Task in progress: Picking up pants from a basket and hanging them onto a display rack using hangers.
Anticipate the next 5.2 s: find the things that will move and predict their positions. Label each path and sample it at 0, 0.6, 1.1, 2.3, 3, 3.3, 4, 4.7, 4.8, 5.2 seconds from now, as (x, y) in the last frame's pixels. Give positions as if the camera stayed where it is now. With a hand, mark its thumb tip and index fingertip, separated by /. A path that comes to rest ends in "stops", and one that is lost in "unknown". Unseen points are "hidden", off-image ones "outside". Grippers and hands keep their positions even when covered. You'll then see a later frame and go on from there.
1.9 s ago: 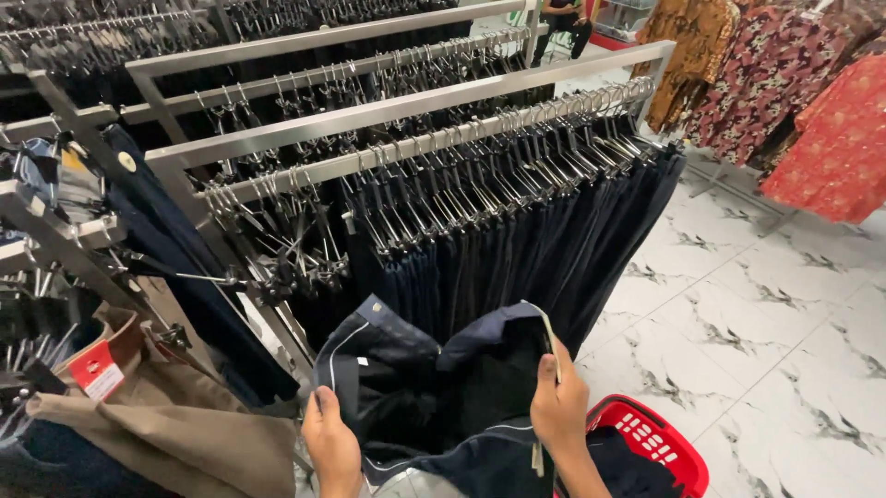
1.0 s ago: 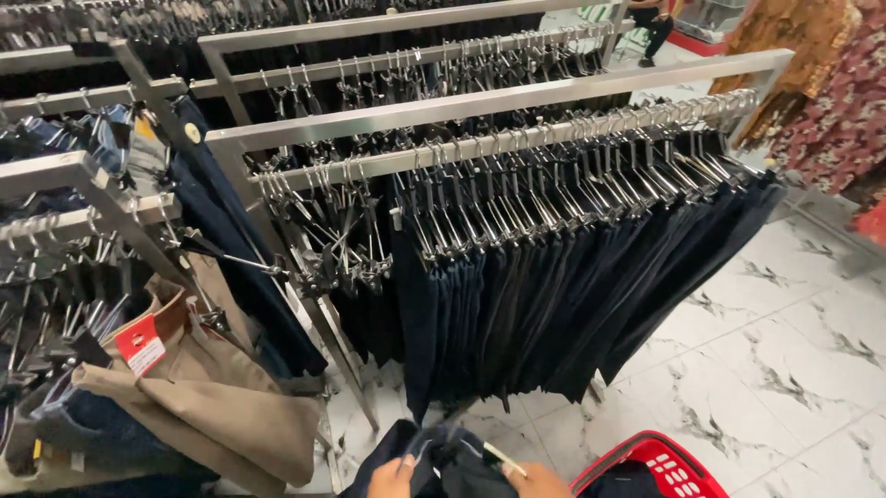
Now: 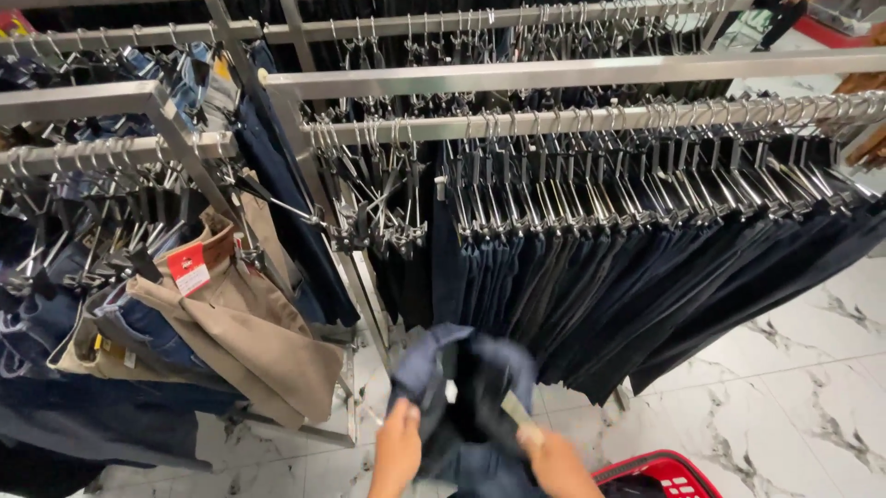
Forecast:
navy pants with waistband label: (464, 415) (476, 431) (470, 419) (495, 466) (470, 475) (472, 475) (468, 476) (468, 430) (463, 434) (466, 469)
left hand: (411, 411)/(414, 417) (423, 420)/(426, 422) (418, 411)/(414, 409) (457, 425)/(463, 414) (430, 399)/(436, 409) (415, 424)/(403, 438) (420, 429)/(406, 425) (401, 412)/(407, 416) (404, 416)/(404, 431) (432, 474)/(431, 451)
right hand: (527, 436)/(530, 441) (515, 451)/(510, 455) (523, 440)/(523, 433) (561, 443)/(541, 422) (533, 497)/(531, 488) (535, 461)/(523, 442) (526, 442)/(519, 443) (552, 405)/(551, 394) (517, 435)/(522, 432) (499, 430)/(479, 423)

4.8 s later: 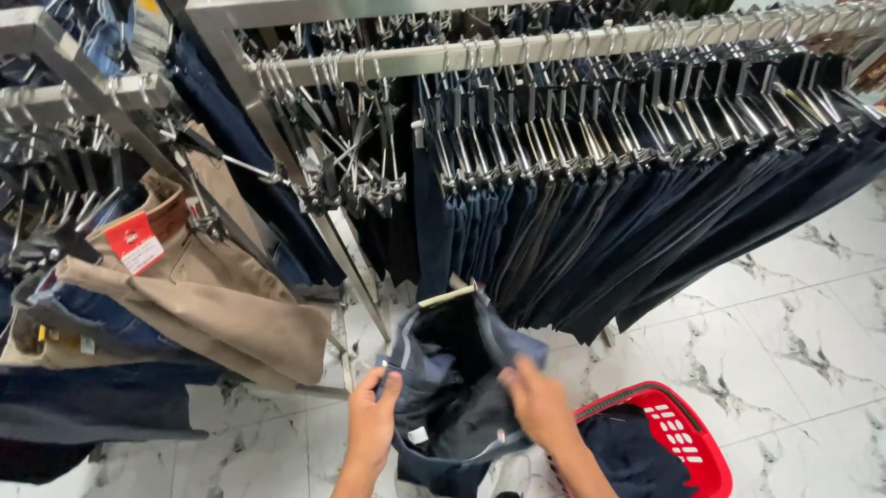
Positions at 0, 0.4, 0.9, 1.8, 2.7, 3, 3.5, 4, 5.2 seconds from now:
navy pants with waistband label: (457, 387) (461, 425) (474, 404) (428, 356) (443, 397) (433, 385) (394, 399) (426, 362) (440, 394)
left hand: (394, 375)/(397, 390) (428, 428)/(425, 407) (437, 381)/(441, 323) (376, 363)/(347, 330) (386, 388)/(381, 359) (369, 393)/(365, 365) (384, 383)/(390, 378) (384, 300)/(381, 292) (345, 421)/(348, 404)
right hand: (511, 383)/(516, 379) (493, 384)/(473, 378) (539, 376)/(545, 378) (521, 337)/(521, 322) (517, 356)/(510, 344) (491, 398)/(491, 378) (457, 379)/(423, 362) (501, 362)/(512, 357) (501, 355)/(500, 350)

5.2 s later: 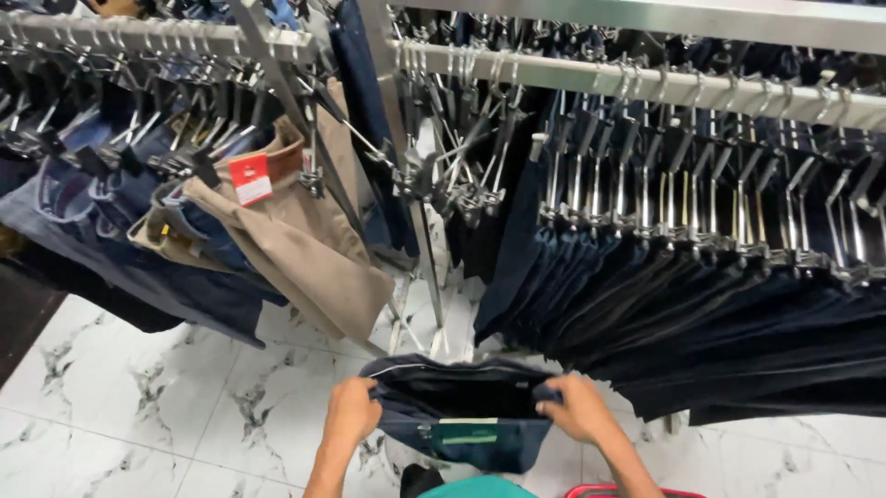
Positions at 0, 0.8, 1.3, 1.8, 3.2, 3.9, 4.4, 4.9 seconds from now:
navy pants with waistband label: (464, 412) (449, 362) (428, 398) (440, 345) (441, 328) (442, 374) (447, 353) (425, 337)
left hand: (369, 396)/(378, 381) (346, 311)/(358, 291) (418, 396)/(426, 357) (422, 382)/(400, 376) (442, 370)/(443, 368) (397, 386)/(414, 346) (356, 321)/(336, 322) (344, 334)/(323, 330)
right hand: (540, 404)/(540, 397) (559, 350)/(560, 344) (472, 360)/(485, 383) (523, 386)/(492, 352) (460, 365)/(450, 360) (494, 375)/(492, 367) (570, 345)/(569, 328) (565, 294)/(566, 337)

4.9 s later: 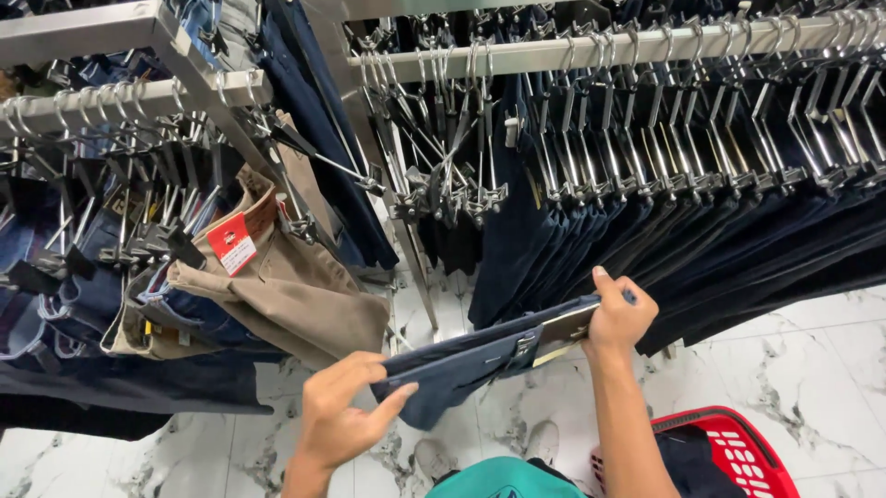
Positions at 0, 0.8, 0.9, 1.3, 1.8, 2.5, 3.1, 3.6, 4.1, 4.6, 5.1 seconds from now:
navy pants with waistband label: (485, 360) (480, 370) (474, 376) (426, 366) (472, 296) (539, 298) (554, 290) (557, 299) (528, 325) (494, 428) (473, 470)
metal and black clip hanger: (489, 141) (489, 141) (489, 141) (489, 141) (489, 141) (496, 135) (528, 117) (530, 133) (530, 169) (466, 341) (448, 386)
left hand: (406, 384)/(383, 387) (346, 393)/(353, 387) (351, 416)/(350, 411) (482, 387)/(471, 353) (510, 303)/(501, 298) (497, 209)/(510, 179) (542, 188)/(544, 181) (552, 227)/(551, 205) (522, 284)/(534, 264) (493, 377)/(510, 345) (483, 431)/(491, 387)
right hand: (598, 273)/(616, 315) (589, 299)/(588, 340) (585, 298)/(585, 341) (499, 316)/(521, 358) (538, 295)/(524, 284) (563, 275)/(543, 273) (572, 268)/(551, 266) (576, 280)/(555, 278) (574, 330)/(552, 318) (564, 429)/(524, 411) (527, 460)/(506, 445)

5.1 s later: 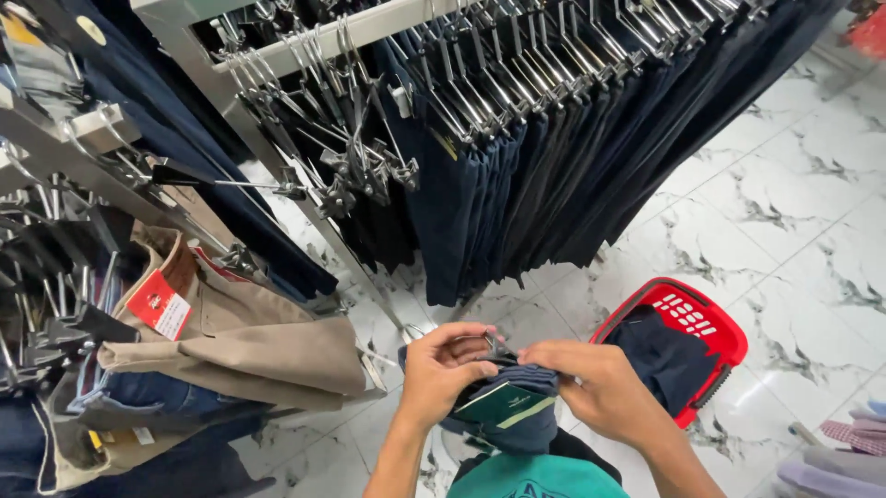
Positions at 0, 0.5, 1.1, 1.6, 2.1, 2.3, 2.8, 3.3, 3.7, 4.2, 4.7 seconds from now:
navy pants with waistband label: (505, 404) (522, 390) (583, 382) (611, 368) (625, 358) (623, 354) (584, 318) (603, 316) (612, 316) (606, 313) (604, 323)
metal and black clip hanger: (450, 346) (454, 346) (505, 339) (534, 310) (537, 300) (539, 288) (529, 267) (546, 260) (550, 298) (620, 257) (637, 273)
left hand: (498, 368)/(487, 328) (504, 351)/(510, 330) (558, 330)/(576, 328) (573, 308)/(605, 304) (603, 309)/(622, 294) (629, 315)/(630, 276) (606, 315)/(655, 285) (573, 329)/(571, 326) (497, 289)/(478, 267) (509, 283)/(515, 276) (548, 276)/(548, 278)
right hand: (546, 371)/(524, 367) (576, 373)/(547, 356) (603, 354)/(589, 326) (627, 333)/(616, 320) (629, 325)/(630, 306) (632, 314)/(635, 296) (616, 312)/(612, 292) (641, 288)/(648, 270) (680, 289)/(663, 273) (731, 279)/(712, 271) (715, 300)/(703, 286)

